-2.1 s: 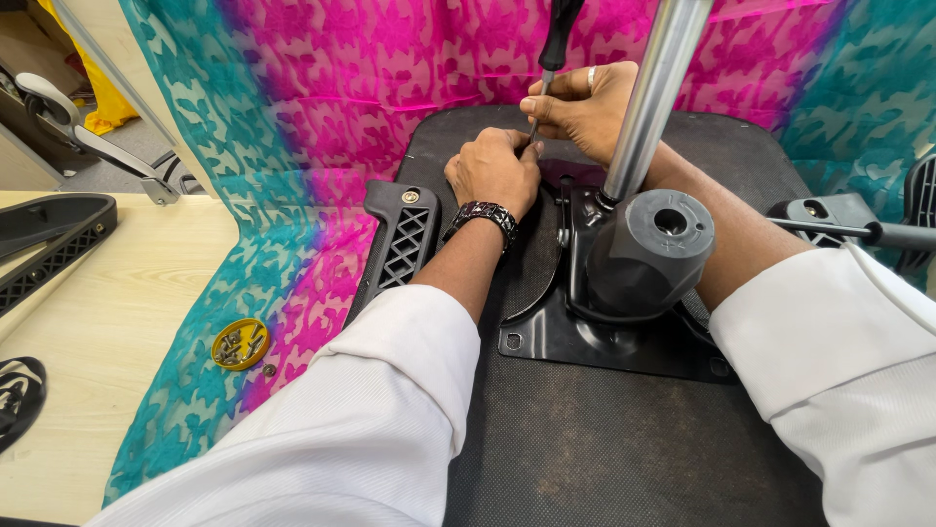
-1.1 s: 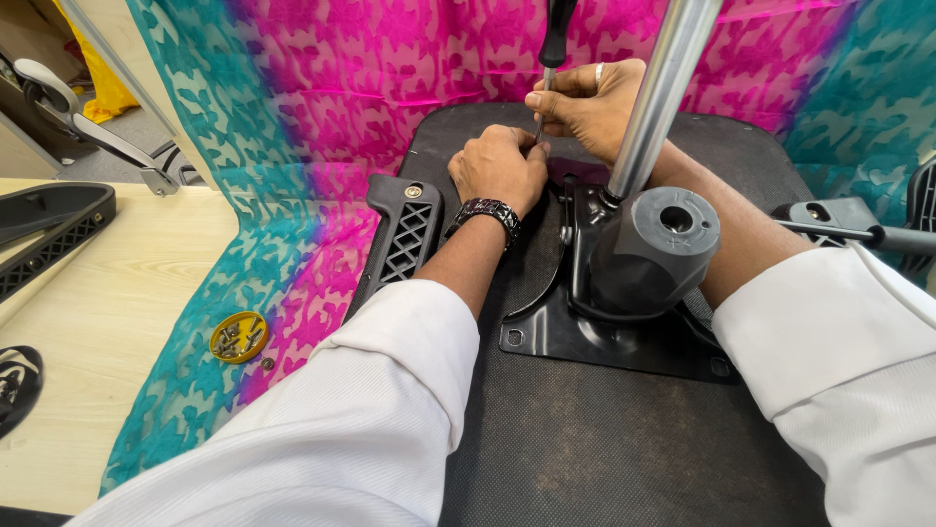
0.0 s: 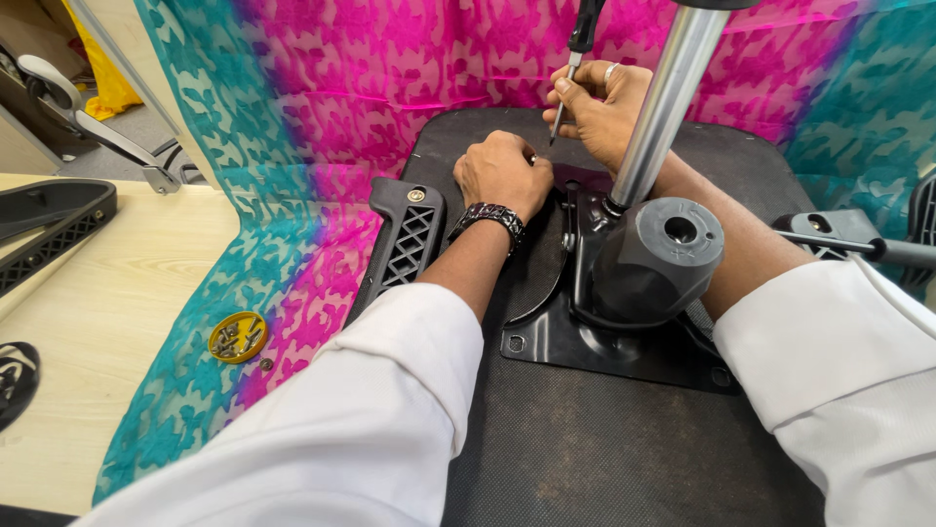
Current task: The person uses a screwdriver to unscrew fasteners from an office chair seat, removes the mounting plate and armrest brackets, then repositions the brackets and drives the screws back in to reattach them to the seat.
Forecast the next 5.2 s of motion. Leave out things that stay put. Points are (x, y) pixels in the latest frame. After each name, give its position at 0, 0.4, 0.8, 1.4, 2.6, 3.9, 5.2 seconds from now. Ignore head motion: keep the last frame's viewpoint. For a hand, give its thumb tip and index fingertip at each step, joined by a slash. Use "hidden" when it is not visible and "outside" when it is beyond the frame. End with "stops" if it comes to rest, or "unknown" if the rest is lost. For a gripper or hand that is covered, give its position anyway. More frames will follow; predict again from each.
black-handled screwdriver: (579, 44) (572, 48) (572, 48) (572, 46) (570, 53) (560, 72) (633, 65)
left hand: (544, 161)/(531, 160) (545, 159)/(532, 133) (540, 165)/(554, 127) (539, 162)/(521, 154) (525, 134)/(523, 129) (357, 143)/(348, 118) (242, 353)/(233, 335)
right hand: (561, 79)/(555, 80) (555, 81)/(554, 93) (557, 81)/(555, 94) (558, 79)/(554, 91) (564, 81)/(561, 88) (568, 76)/(563, 118) (632, 77)/(622, 108)

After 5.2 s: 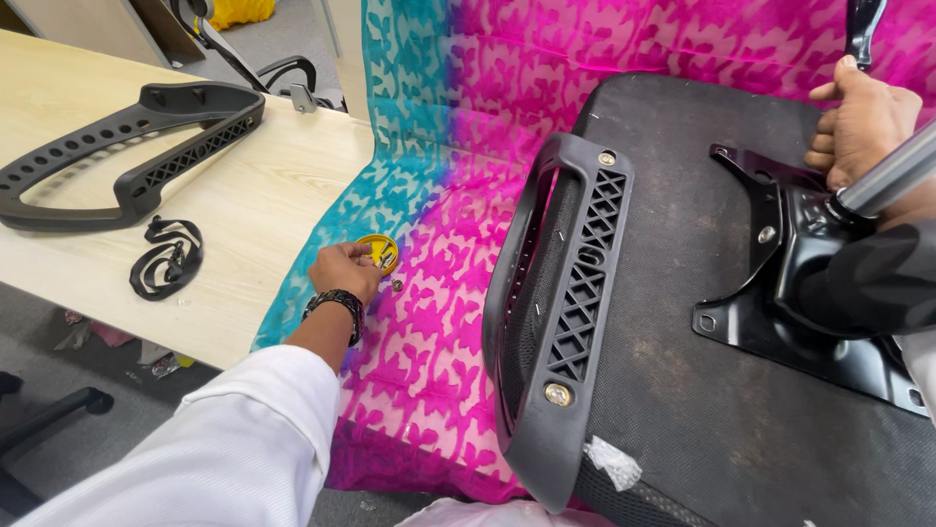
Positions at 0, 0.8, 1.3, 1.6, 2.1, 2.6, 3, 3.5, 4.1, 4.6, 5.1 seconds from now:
black-handled screwdriver: (858, 53) (845, 59) (845, 59) (845, 60) (831, 52) (816, 58) (812, 57) outside outside outside outside
left hand: (375, 269)/(367, 252) (367, 269)/(385, 246) (369, 243)/(379, 225) (442, 145)/(439, 131) (663, 217)/(635, 147) (743, 239)/(713, 185) (744, 234)/(713, 185) (750, 236)/(720, 185) (733, 246)/(709, 191) (740, 244)/(717, 190) (812, 171)/(773, 195)
right hand: (851, 65)/(826, 97) (844, 72)/(816, 101) (849, 66)/(817, 99) (856, 67)/(815, 104) (837, 65)/(803, 103) (821, 68)/(788, 105) (809, 67)/(780, 102) (923, 98)/(916, 120) outside outside/(933, 248) outside/(931, 236)

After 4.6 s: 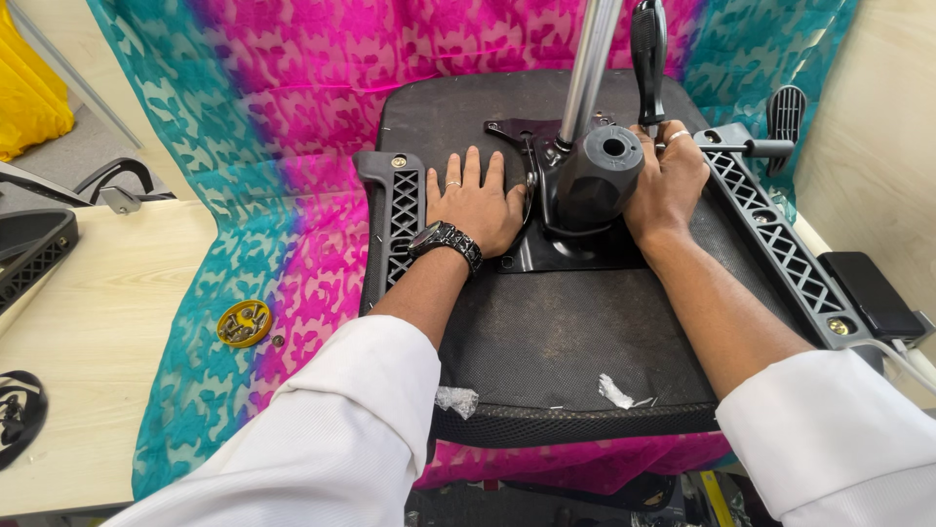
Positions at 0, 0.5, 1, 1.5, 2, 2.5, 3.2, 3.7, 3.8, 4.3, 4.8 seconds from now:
black-handled screwdriver: (651, 111) (639, 110) (702, 106) (716, 105) (717, 103) (728, 104) (747, 103) (764, 111) (759, 110) (704, 112) (648, 103)
black chair mounting plate with gas cylinder: (573, 198) (573, 198) (573, 198) (573, 198) (574, 190) (576, 190) (571, 213) (557, 206) (551, 203) (472, 234) (321, 282)
left hand: (519, 189)/(494, 153) (530, 118)/(529, 143) (621, 46)/(597, 72) outside/(598, 62) (643, 30)/(602, 82) (636, 33)/(602, 70) (619, 45)/(595, 79) (592, 13)/(568, 54) (581, 1)/(556, 44) outside/(443, 62) (202, 58)/(232, 106)
right hand: (639, 126)/(634, 145) (630, 125)/(626, 138) (685, 125)/(676, 144) (699, 116)/(687, 139) (700, 116)/(684, 142) (707, 114)/(702, 144) (723, 112)/(718, 142) (739, 116)/(712, 146) (733, 117)/(711, 147) (688, 117)/(673, 143) (635, 124)/(638, 143)

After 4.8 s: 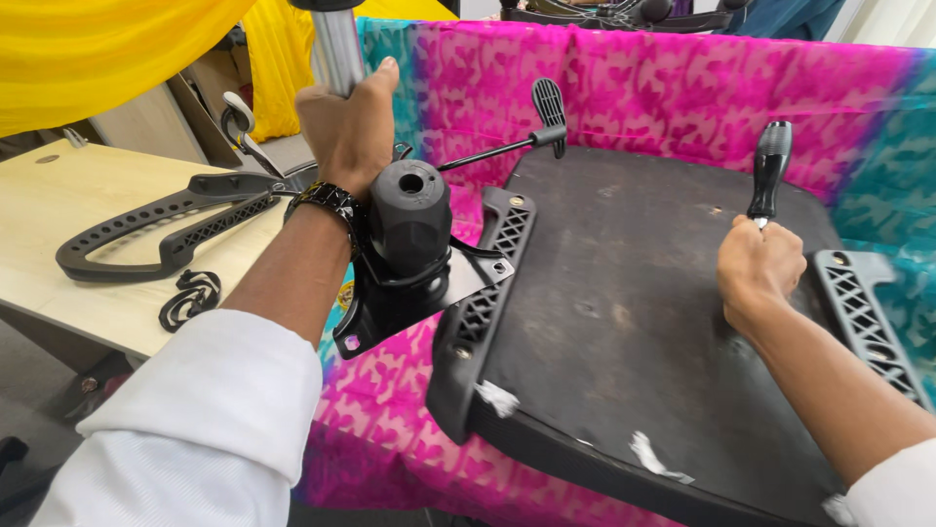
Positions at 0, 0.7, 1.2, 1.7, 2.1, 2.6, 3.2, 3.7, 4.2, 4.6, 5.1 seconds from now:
black-handled screwdriver: (762, 205) (713, 176) (697, 172) (696, 168) (697, 179) (711, 186) (709, 189) (670, 200) (696, 195) (743, 196) (773, 206)
black chair mounting plate with gas cylinder: (402, 252) (283, 240) (267, 252) (254, 253) (259, 265) (266, 265) (255, 259) (272, 235) stops
left hand: (388, 61)/(394, 98) (233, 121)/(233, 142) (211, 159)/(199, 171) (207, 162)/(217, 177) (216, 181)/(228, 196) (227, 191)/(221, 204) (227, 199)/(212, 211) (250, 210)/(226, 210) (374, 145)/(358, 135) (582, 172)/(575, 168) (658, 262)/(641, 254)
right hand: (741, 220)/(741, 242) (698, 195)/(698, 212) (684, 194)/(682, 212) (685, 182)/(677, 203) (686, 192)/(680, 213) (698, 203)/(691, 225) (693, 205)/(687, 227) (656, 217)/(674, 231) (681, 210)/(683, 237) (734, 209)/(710, 223) (764, 216)/(732, 225)

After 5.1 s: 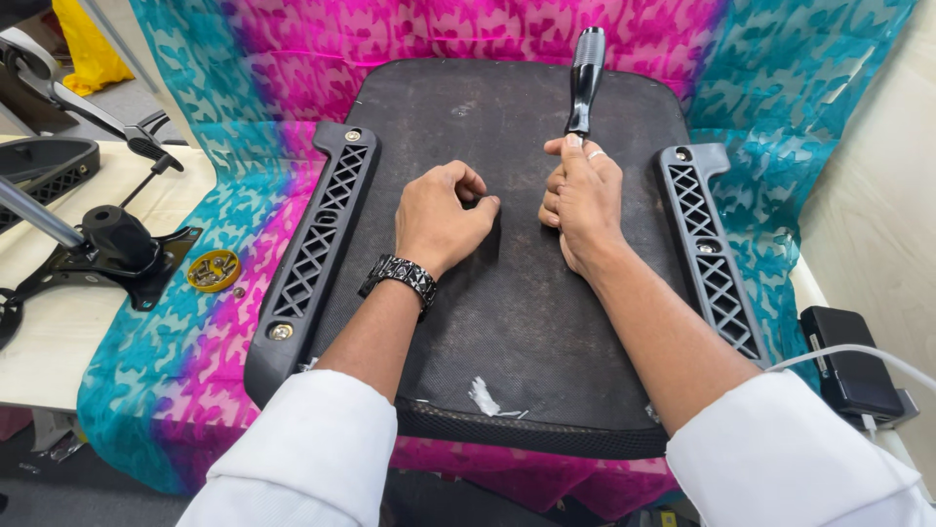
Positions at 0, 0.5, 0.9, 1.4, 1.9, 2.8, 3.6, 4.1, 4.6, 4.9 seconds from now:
black-handled screwdriver: (579, 123) (561, 133) (554, 144) (515, 124) (508, 122) (484, 97) (478, 101) stops
left hand: (493, 201)/(477, 196) (485, 213)/(469, 202) (492, 225)/(487, 210) (459, 197)/(462, 189) (449, 180)/(446, 175) (443, 173)/(443, 164) (437, 168)/(438, 166) (441, 172)/(437, 171) (443, 177)/(436, 172) (441, 180)/(437, 171)
right hand: (573, 135)/(550, 148) (539, 142)/(531, 152) (519, 157)/(519, 162) (474, 157)/(485, 139) (463, 138)/(476, 142) (453, 124)/(460, 129) (445, 132)/(456, 136) stops

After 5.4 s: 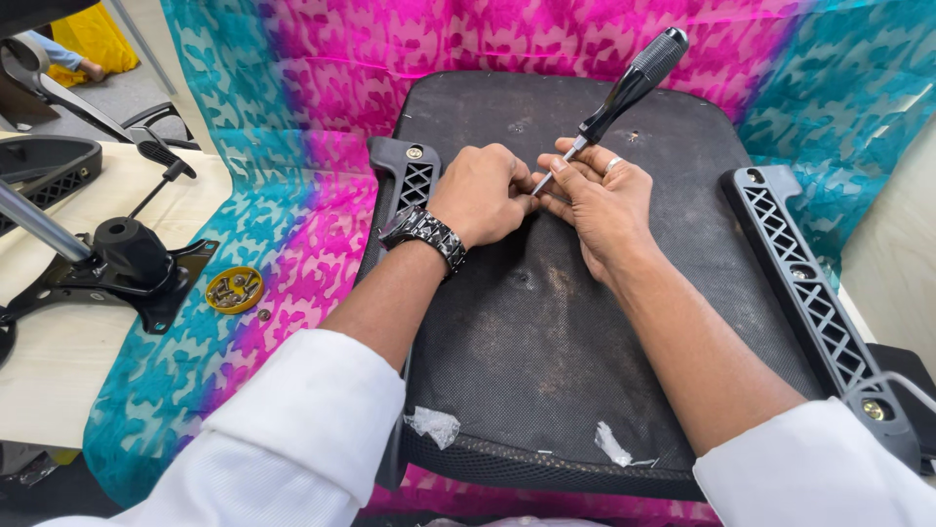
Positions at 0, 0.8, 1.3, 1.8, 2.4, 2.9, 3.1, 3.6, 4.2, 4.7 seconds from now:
black-handled screwdriver: (594, 129) (565, 143) (564, 143) (561, 143) (559, 143) (562, 141) (572, 140) (569, 135) (562, 127) (574, 133)
left hand: (532, 201)/(529, 190) (518, 215)/(494, 214) (521, 216)/(497, 216) (518, 216)/(497, 216) (519, 217)/(495, 216) (518, 218)/(497, 218) (519, 218)/(493, 220) (516, 225)/(493, 220) (516, 224)/(499, 215) (511, 224)/(499, 214)
right hand: (558, 157)/(557, 146) (531, 171)/(534, 166) (529, 174)/(534, 166) (527, 175)/(531, 166) (526, 174)/(532, 166) (527, 174)/(534, 168) (534, 166)/(541, 167) (530, 168)/(527, 162) (517, 163)/(530, 167) (535, 166)/(532, 161)

